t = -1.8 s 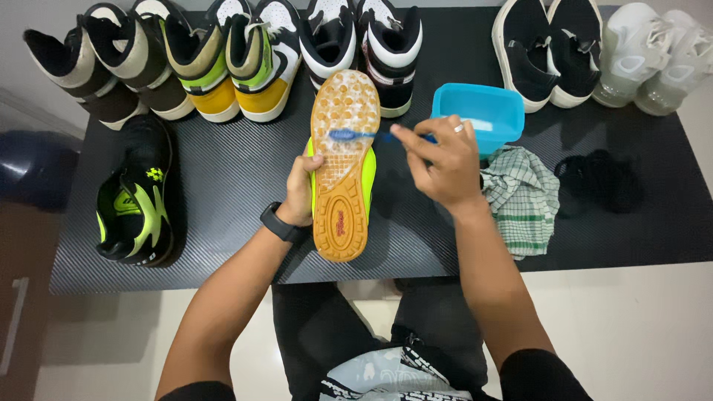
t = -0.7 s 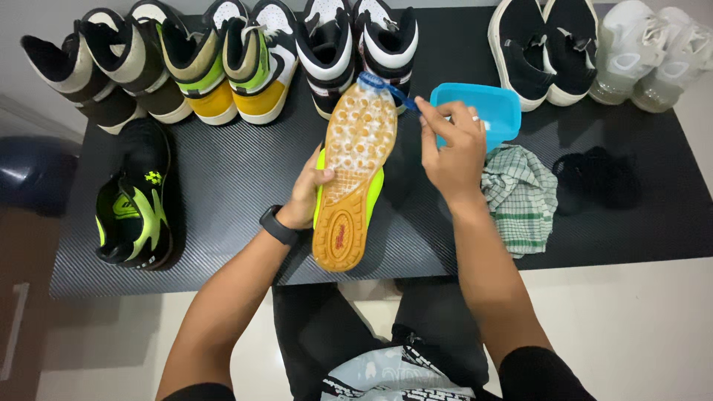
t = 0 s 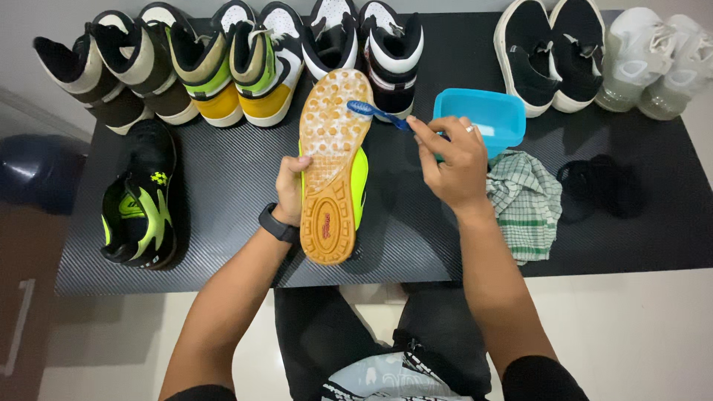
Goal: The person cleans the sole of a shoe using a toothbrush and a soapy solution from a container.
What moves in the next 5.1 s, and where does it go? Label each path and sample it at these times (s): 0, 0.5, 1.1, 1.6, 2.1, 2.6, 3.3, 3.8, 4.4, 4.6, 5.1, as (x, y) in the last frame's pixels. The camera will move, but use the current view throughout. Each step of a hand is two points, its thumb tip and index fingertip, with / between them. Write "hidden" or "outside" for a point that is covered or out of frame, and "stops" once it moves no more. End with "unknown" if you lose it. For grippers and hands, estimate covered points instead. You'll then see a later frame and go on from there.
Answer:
neon green shoe with tan sole: (333, 167) (335, 161) (340, 163) (342, 165) (344, 167) (342, 168) (338, 165) (337, 162) (342, 163) (342, 161) (365, 175)
blue toothbrush: (394, 120) (380, 138) (366, 167) (365, 178) (385, 162) (369, 178) (385, 158) (382, 171) (526, 109) (490, 122) (504, 117)
left hand: (308, 170)/(333, 140) (311, 158)/(327, 136) (304, 142)/(343, 128) (310, 142)/(333, 129) (323, 146)/(337, 127) (323, 149)/(338, 133) (312, 148)/(329, 128) (313, 148)/(327, 128) (319, 155)/(344, 144) (315, 155)/(341, 144) (341, 162)/(368, 152)
right hand: (422, 140)/(411, 128) (408, 151)/(393, 142) (392, 169)/(377, 164) (390, 179)/(377, 176) (407, 161)/(392, 160) (391, 173)/(375, 171) (410, 160)/(396, 160) (405, 161)/(390, 158) (539, 122)/(546, 114) (521, 119)/(523, 130) (526, 128)/(526, 128)

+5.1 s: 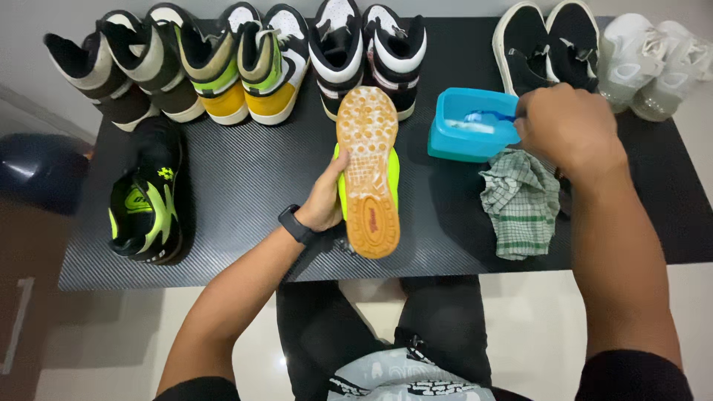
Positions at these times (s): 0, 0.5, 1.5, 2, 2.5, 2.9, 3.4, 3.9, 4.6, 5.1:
neon green shoe with tan sole: (369, 172) (356, 165) stops
blue toothbrush: (504, 117) (503, 139) (402, 212) (390, 207) (394, 193) (389, 202) (382, 189) (377, 216) (384, 224) (401, 230)
left hand: (346, 159)/(371, 150) (333, 150)/(359, 150) (336, 151)/(360, 151) (337, 151)/(357, 149) (339, 152)/(351, 144) stops
right hand: (525, 127)/(525, 127) (533, 171)/(522, 152) (428, 226)/(415, 219) (417, 219)/(398, 211) (421, 207)/(405, 198) (413, 215)/(397, 205) (412, 205)/(395, 194) (402, 222)/(385, 213) (411, 227)/(392, 224) (426, 234)/(409, 230)

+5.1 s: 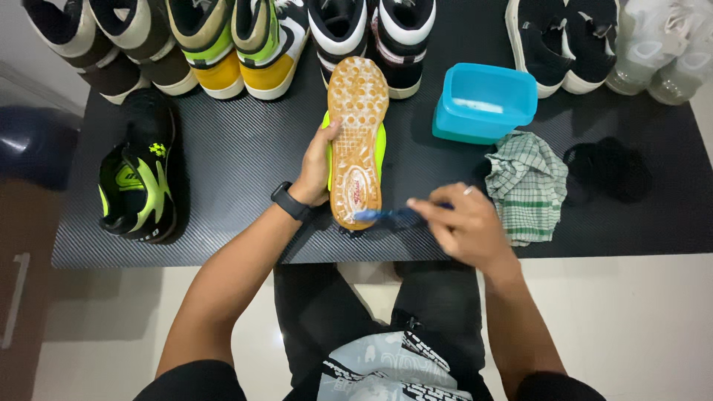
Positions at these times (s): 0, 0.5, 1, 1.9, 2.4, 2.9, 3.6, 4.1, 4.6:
blue toothbrush: (402, 213) (410, 208) (407, 214) (411, 155) (385, 179) (379, 198) (392, 176) (386, 199) (396, 209)
right hand: (429, 217)/(411, 213) (439, 211)/(420, 208) (429, 217)/(412, 214) (439, 173)/(423, 161) (413, 188)/(394, 179) (408, 199)/(387, 196) (423, 188)/(403, 179) (415, 204)/(396, 196) (424, 211)/(407, 206)

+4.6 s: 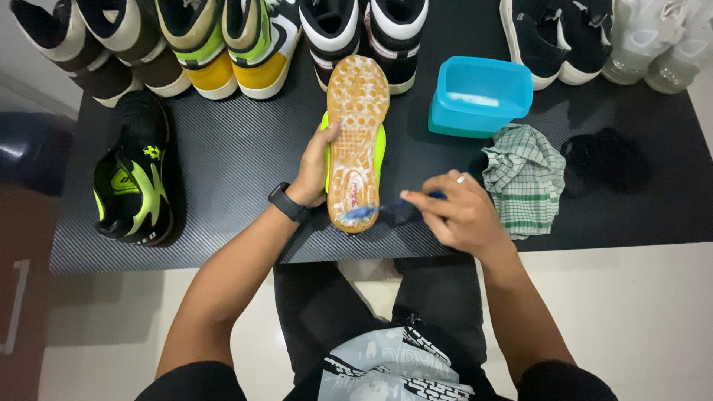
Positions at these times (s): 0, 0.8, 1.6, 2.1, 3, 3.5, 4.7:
blue toothbrush: (392, 206) (388, 185) (405, 207) (408, 212) (409, 180) (419, 147) (391, 140)
left hand: (339, 131)/(347, 117) (341, 130)/(349, 117) (338, 132)/(346, 119) (337, 129)/(344, 117) (340, 131)/(352, 116) (342, 137)/(354, 119) (323, 122)/(369, 117)
right hand: (420, 207)/(404, 203) (415, 190)/(397, 185) (429, 216)/(415, 208) (433, 216)/(418, 210) (435, 189)/(419, 181) (447, 165)/(433, 154) (426, 157)/(408, 145)

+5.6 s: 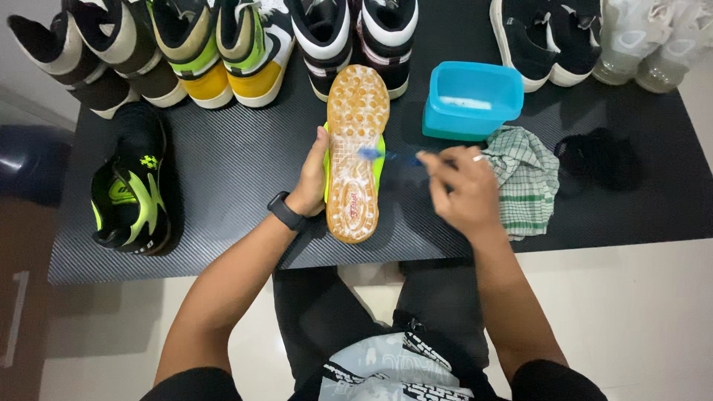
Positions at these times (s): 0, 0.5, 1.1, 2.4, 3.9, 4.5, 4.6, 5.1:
blue toothbrush: (405, 158) (380, 170) (373, 197) (407, 220) (395, 176) (398, 195) (392, 209) (400, 179)
left hand: (323, 131)/(364, 126) (323, 131)/(359, 124) (340, 143)/(347, 125) (337, 143)/(344, 126) (340, 141)/(346, 120) (338, 142)/(344, 122) stops
right hand: (435, 174)/(420, 167) (411, 178)/(392, 173) (403, 199)/(387, 196) (427, 222)/(419, 221) (422, 187)/(410, 179) (424, 204)/(417, 197) (418, 212)/(408, 207) (425, 187)/(416, 179)

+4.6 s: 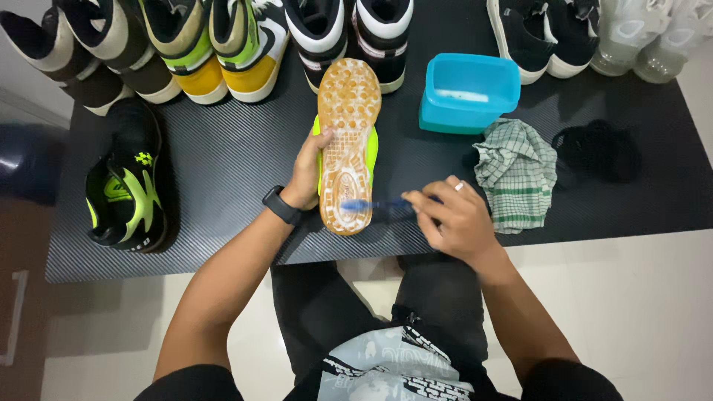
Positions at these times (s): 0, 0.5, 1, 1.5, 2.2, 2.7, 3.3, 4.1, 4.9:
neon green shoe with tan sole: (348, 146) (351, 148) (353, 147) (353, 149) (352, 153) (357, 158) stops
blue toothbrush: (389, 204) (396, 174) (388, 155) (376, 173) (413, 133) (414, 92) (402, 86) (401, 91) (396, 103)
left hand: (334, 137)/(340, 117) (331, 139)/(341, 118) (322, 137)/(346, 122) (327, 138)/(345, 118) (330, 151)/(348, 129) (339, 153)/(353, 127) (342, 148)/(357, 126) (344, 150)/(360, 130) (342, 150)/(355, 124)
right hand: (415, 206)/(405, 202) (421, 181)/(413, 173) (421, 171)/(396, 160) (413, 178)/(386, 170) (432, 152)/(419, 135) (439, 117)/(425, 103) (428, 110)/(413, 96) (428, 112)/(412, 104) (427, 122)/(410, 113)

